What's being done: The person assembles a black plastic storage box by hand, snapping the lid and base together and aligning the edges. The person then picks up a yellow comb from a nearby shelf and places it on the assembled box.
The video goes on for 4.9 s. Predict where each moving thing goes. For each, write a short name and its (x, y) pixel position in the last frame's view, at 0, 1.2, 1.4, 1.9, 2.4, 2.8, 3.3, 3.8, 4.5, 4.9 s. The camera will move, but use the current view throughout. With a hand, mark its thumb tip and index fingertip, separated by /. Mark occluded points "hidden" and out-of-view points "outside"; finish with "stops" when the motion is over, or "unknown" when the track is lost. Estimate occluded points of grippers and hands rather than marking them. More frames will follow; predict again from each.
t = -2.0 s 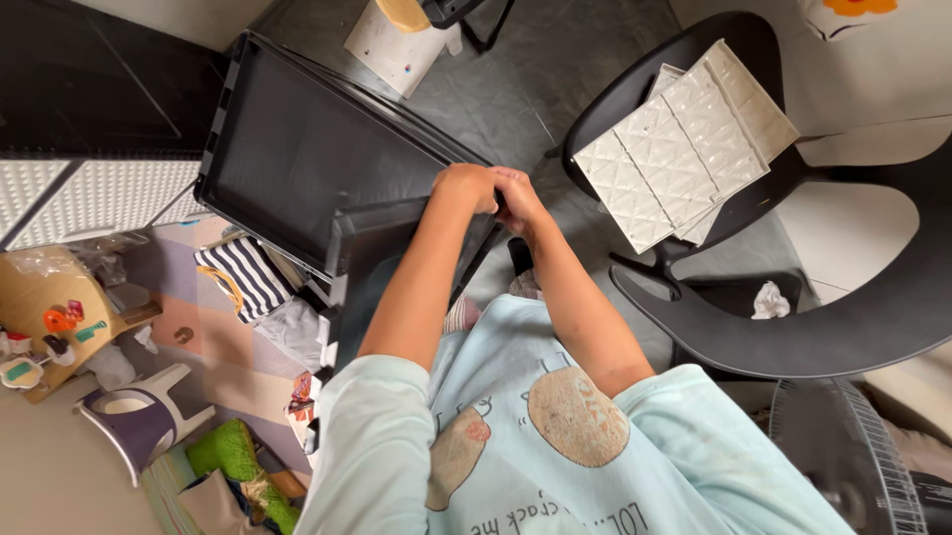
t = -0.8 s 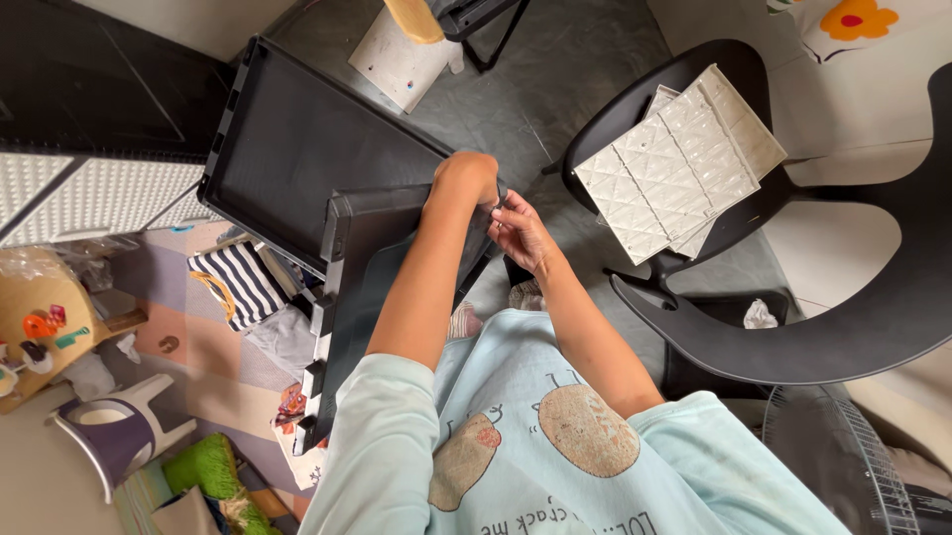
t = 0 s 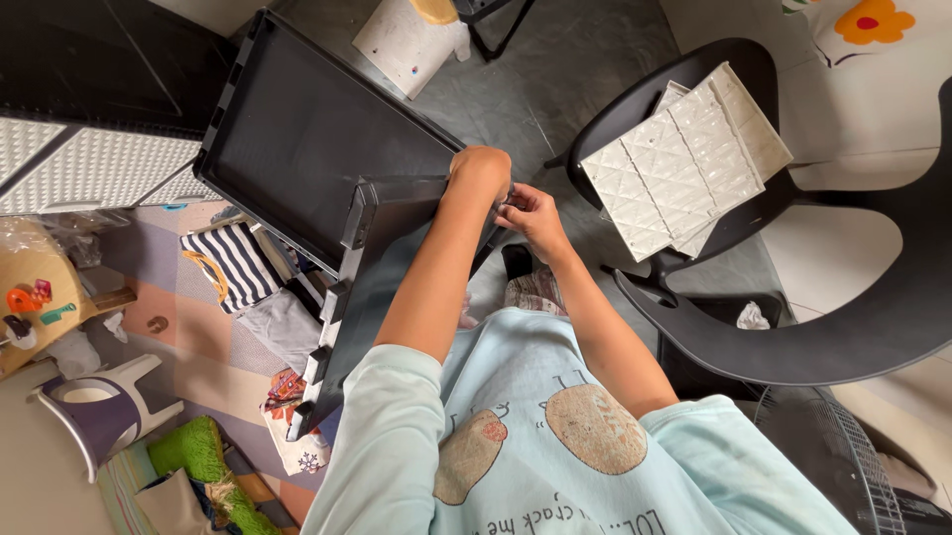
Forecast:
black plastic storage cabinet: (335, 149) (316, 207) (306, 220) (290, 283) (335, 236) (372, 207) (382, 193) (372, 200) (355, 205) (358, 192)
left hand: (489, 196)/(487, 187) (513, 231)/(519, 199) (433, 314)/(432, 256) (308, 406)/(314, 374) (338, 308)/(325, 289) (330, 266)/(322, 253) (348, 261)/(352, 255) (360, 273)/(366, 276) (304, 257)/(303, 246) (319, 252)/(315, 244)
right hand: (502, 207)/(494, 191) (529, 203)/(527, 192) (499, 253)/(499, 228) (415, 348)/(420, 327) (384, 357)/(403, 369) (424, 328)/(434, 329) (436, 320)/(450, 314) (455, 316)/(460, 312) (426, 322)/(443, 305) (440, 307)/(464, 285)

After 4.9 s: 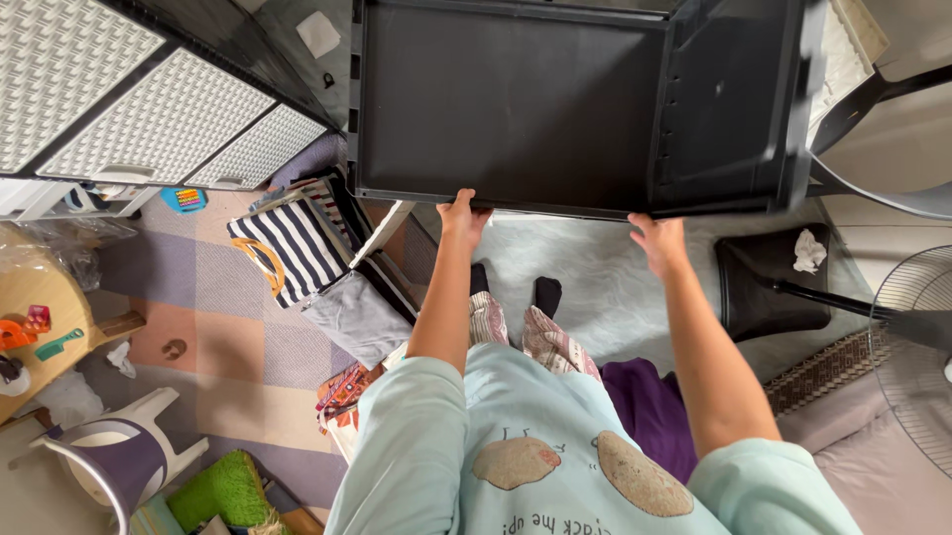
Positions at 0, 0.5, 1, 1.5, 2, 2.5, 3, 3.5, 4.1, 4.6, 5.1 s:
black plastic storage cabinet: (528, 111) (562, 113) (555, 105) (542, 84) (539, 73) (567, 80) (547, 96) (554, 99) (570, 88) (562, 108) (565, 117)
left hand: (474, 191)/(458, 191) (446, 193)/(445, 192) (394, 220)/(389, 210) (397, 202)/(419, 199) (414, 170)/(430, 171) (428, 175)/(442, 169) (435, 184)/(457, 183) (431, 180)/(454, 188) (434, 168)/(438, 187) (411, 60)/(419, 58) (407, 22)/(422, 16)
right hand: (634, 219)/(653, 193) (627, 206)/(639, 214) (444, 208)/(439, 195) (405, 206)/(367, 191) (413, 182)/(392, 181) (407, 180)/(388, 168) (459, 205)/(459, 196) (468, 199)/(474, 189) (433, 190)/(431, 190) outside (427, 21)/(425, 3)

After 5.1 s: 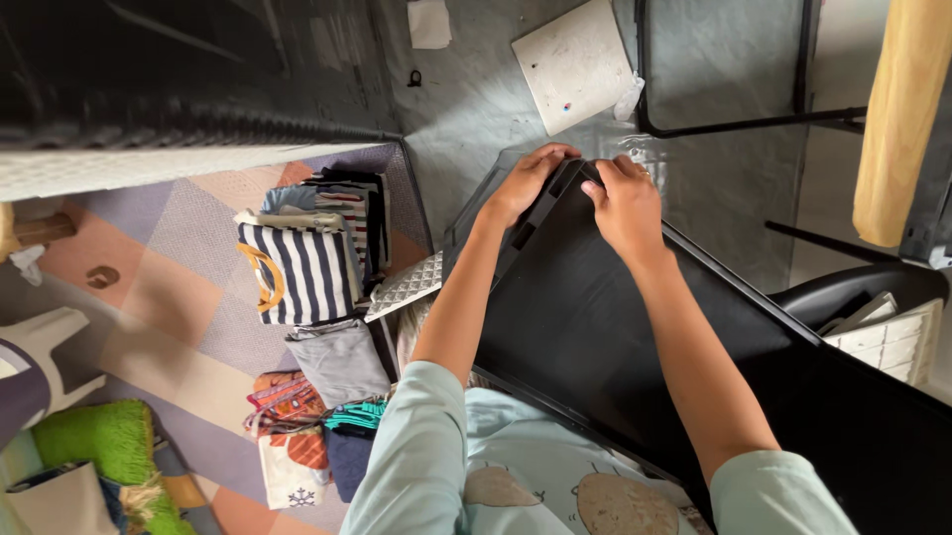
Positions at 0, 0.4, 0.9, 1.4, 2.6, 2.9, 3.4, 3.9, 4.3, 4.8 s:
black plastic storage cabinet: (625, 312) (616, 303) (644, 282) (631, 258) (650, 297) (650, 297) (607, 290) (618, 277) (610, 288) (606, 299)
left hand: (559, 152)/(579, 155) (490, 246)/(497, 230) (454, 292)/(460, 270) (463, 289)/(463, 268) (452, 330)/(454, 311) (465, 329)/(458, 313) (459, 297)/(463, 283) (457, 286)/(462, 276) (463, 287)/(463, 280) (469, 289)/(466, 282)
right hand: (584, 189)/(597, 170) (604, 200)/(620, 178) (465, 353)/(481, 318) (487, 349)/(480, 328) (506, 388)/(499, 380) (514, 348)/(511, 339) (497, 308)/(493, 301) (503, 290)/(497, 281) stops

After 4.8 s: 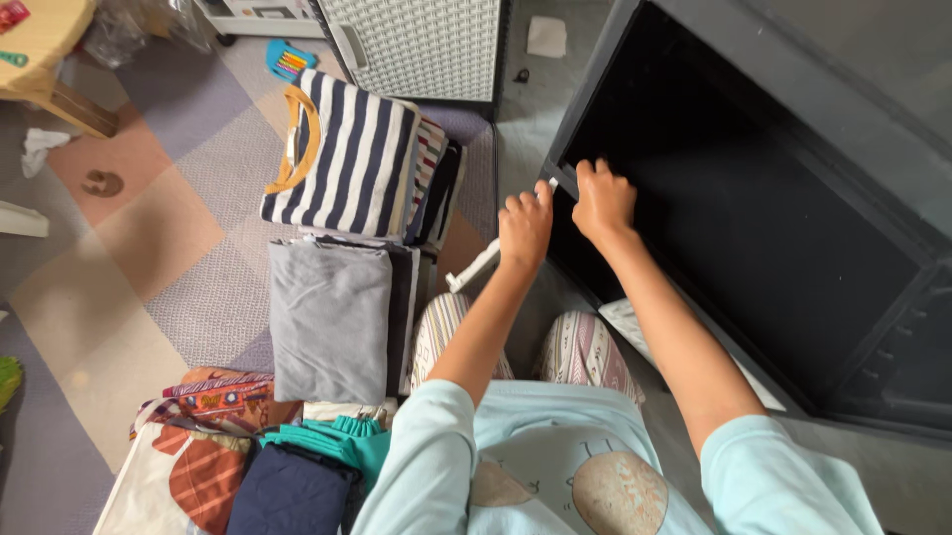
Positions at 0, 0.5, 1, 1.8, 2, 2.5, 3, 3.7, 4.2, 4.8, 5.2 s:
black plastic storage cabinet: (766, 208) (764, 206) (788, 195) (927, 181) outside outside (942, 171) (921, 123) (888, 152) (858, 141) (859, 155)
left hand: (533, 207)/(534, 188) (583, 230)/(545, 200) (573, 145)/(559, 106) (632, 91)/(622, 47) (623, 95)/(614, 56) (633, 132)/(621, 89) (682, 179)/(661, 136) (718, 161)/(729, 40) (715, 164)/(724, 55) (727, 194)/(729, 102) (719, 217)/(735, 123)
right hand: (591, 193)/(585, 168) (590, 194)/(589, 166) (603, 172)/(603, 155) (905, 168)/(895, 165) (888, 172)/(899, 152) (922, 187)/(914, 159) outside (721, 143)/(782, 123) (728, 154)/(781, 126) (750, 196)/(811, 189) (757, 205)/(795, 194)

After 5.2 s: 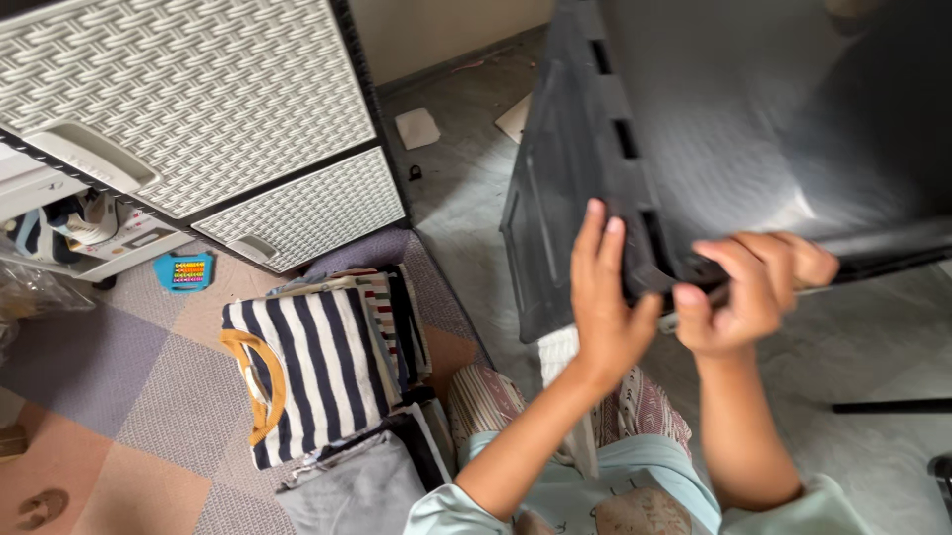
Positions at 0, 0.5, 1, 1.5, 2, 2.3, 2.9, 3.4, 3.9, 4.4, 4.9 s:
black plastic storage cabinet: (714, 156) (856, 216) (879, 295) (935, 336) outside outside (911, 273) (793, 269) (701, 282) (805, 271) (768, 258)
left hand: (650, 283)/(617, 218) (635, 251)/(601, 180) (645, 324)/(615, 274) (733, 414)/(723, 392) (882, 505)/(893, 501) (869, 500)/(826, 433) (605, 289)/(567, 246) (542, 236)/(537, 212) (510, 331)/(494, 302) (640, 351)/(593, 327) (758, 402)/(701, 390)
right hand: (682, 287)/(701, 247) (648, 251)/(679, 233) (699, 346)/(704, 333) (848, 447)/(830, 436) outside outside (793, 482)/(868, 425) (682, 446)/(696, 458) (705, 451)/(720, 445) (818, 402)/(834, 394) (837, 415)/(860, 382)

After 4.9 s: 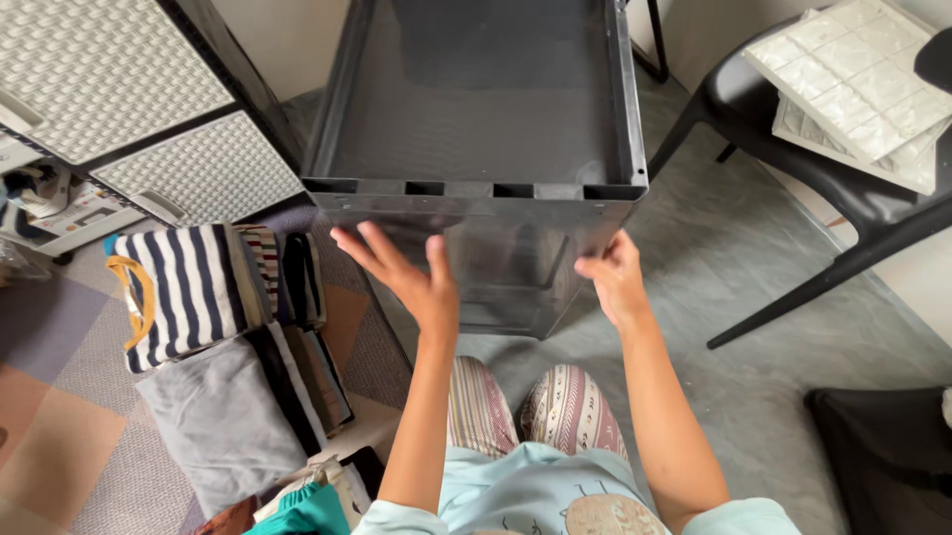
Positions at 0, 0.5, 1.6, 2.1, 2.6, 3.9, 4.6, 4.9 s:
black plastic storage cabinet: (476, 141) (470, 145) (463, 145) (460, 142) (460, 144) stops
left hand: (434, 232)/(363, 220) (553, 210)/(541, 168) (557, 214)/(542, 187) (553, 224)/(549, 181) (558, 227)/(542, 188) (572, 226)/(558, 193) (562, 225)/(557, 187) (563, 225)/(552, 182)
right hand: (576, 262)/(589, 232) (586, 217)/(628, 166) (590, 221)/(610, 196) (589, 224)/(649, 192) (594, 228)/(594, 198) (581, 226)/(627, 173) (579, 229)/(600, 195) (583, 230)/(600, 202)

